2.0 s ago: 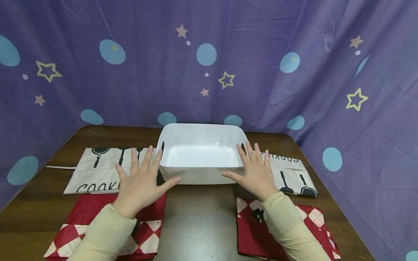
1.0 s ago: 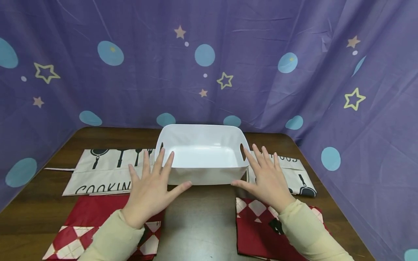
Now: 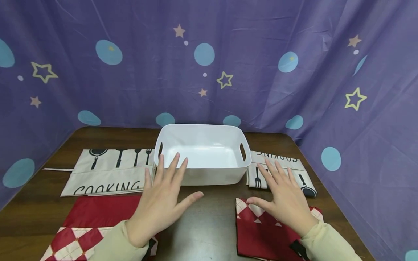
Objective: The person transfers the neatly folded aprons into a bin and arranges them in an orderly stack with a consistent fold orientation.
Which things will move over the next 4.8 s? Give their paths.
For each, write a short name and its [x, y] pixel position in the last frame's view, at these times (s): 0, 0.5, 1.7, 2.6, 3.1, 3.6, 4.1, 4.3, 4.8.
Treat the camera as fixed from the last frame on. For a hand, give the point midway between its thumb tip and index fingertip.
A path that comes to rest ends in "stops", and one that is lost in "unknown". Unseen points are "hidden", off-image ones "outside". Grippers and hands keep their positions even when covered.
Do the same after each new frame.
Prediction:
left hand: [190, 176] [193, 175] [217, 191] [225, 198] [228, 203] [232, 210] [236, 216] [237, 218] [239, 219]
right hand: [248, 182] [258, 184] [274, 196] [285, 208] [288, 209] [293, 209] [300, 210] [302, 210] [307, 211]

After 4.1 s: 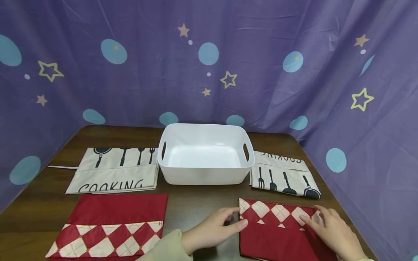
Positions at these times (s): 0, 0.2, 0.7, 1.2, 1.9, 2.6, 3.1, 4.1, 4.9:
folded red apron with diamond pattern: [287, 232] [287, 232] [287, 232] [287, 232] [287, 232] [287, 234] [286, 235] [282, 232] [278, 226]
right hand: [304, 211] [306, 212] [310, 213] [315, 221] [316, 221] [316, 221] [317, 222] [308, 217] [306, 210]

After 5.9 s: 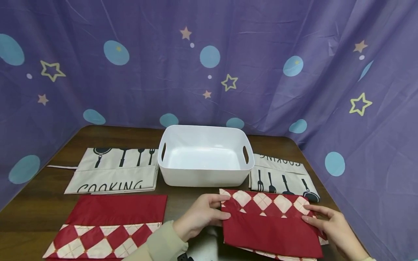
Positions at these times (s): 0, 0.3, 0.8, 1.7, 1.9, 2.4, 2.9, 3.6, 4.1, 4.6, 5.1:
folded red apron with diamond pattern: [270, 223] [268, 220] [264, 216] [258, 208] [256, 205] [250, 198] [243, 192] [237, 186] [232, 182] [227, 178] [225, 173]
left hand: [227, 207] [225, 205] [221, 200] [216, 192] [214, 190] [207, 185] [200, 180] [193, 175] [188, 172] [184, 169] [181, 163]
right hand: [296, 211] [296, 209] [295, 205] [290, 196] [288, 193] [284, 185] [277, 179] [272, 172] [268, 168] [263, 165] [260, 162]

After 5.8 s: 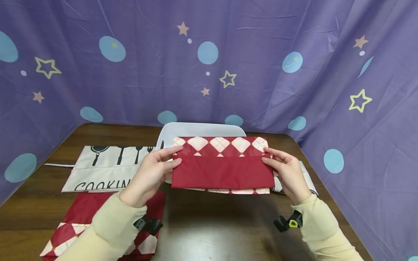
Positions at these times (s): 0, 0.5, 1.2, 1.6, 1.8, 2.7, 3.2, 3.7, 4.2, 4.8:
folded red apron with diamond pattern: [222, 162] [219, 157] [217, 151] [214, 148] [212, 146] [208, 141] [205, 142] [205, 144] [202, 158] [202, 158]
left hand: [177, 153] [175, 147] [173, 140] [172, 138] [171, 136] [169, 132] [158, 120] [152, 117] [152, 120] [152, 121]
right hand: [258, 154] [255, 148] [253, 142] [249, 139] [248, 138] [242, 132] [242, 128] [243, 127] [243, 128] [239, 129]

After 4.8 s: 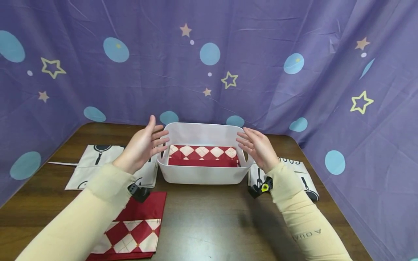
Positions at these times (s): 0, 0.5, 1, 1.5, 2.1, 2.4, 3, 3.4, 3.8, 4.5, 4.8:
left hand: [154, 120] [151, 120] [150, 124] [146, 126] [137, 134] [133, 140] [129, 151] [129, 157] [131, 162] [124, 172] [120, 178]
right hand: [240, 129] [236, 132] [229, 136] [222, 141] [213, 148] [211, 152] [206, 161] [202, 166] [198, 172] [191, 177] [187, 181]

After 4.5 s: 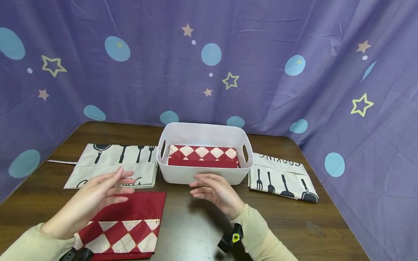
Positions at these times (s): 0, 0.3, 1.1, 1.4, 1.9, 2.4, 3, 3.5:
left hand: [124, 172] [120, 177] [119, 186] [113, 189] [104, 193] [94, 197] [82, 197] [73, 198]
right hand: [191, 177] [187, 181] [177, 194] [175, 197] [173, 200] [172, 202] [170, 204] [169, 206]

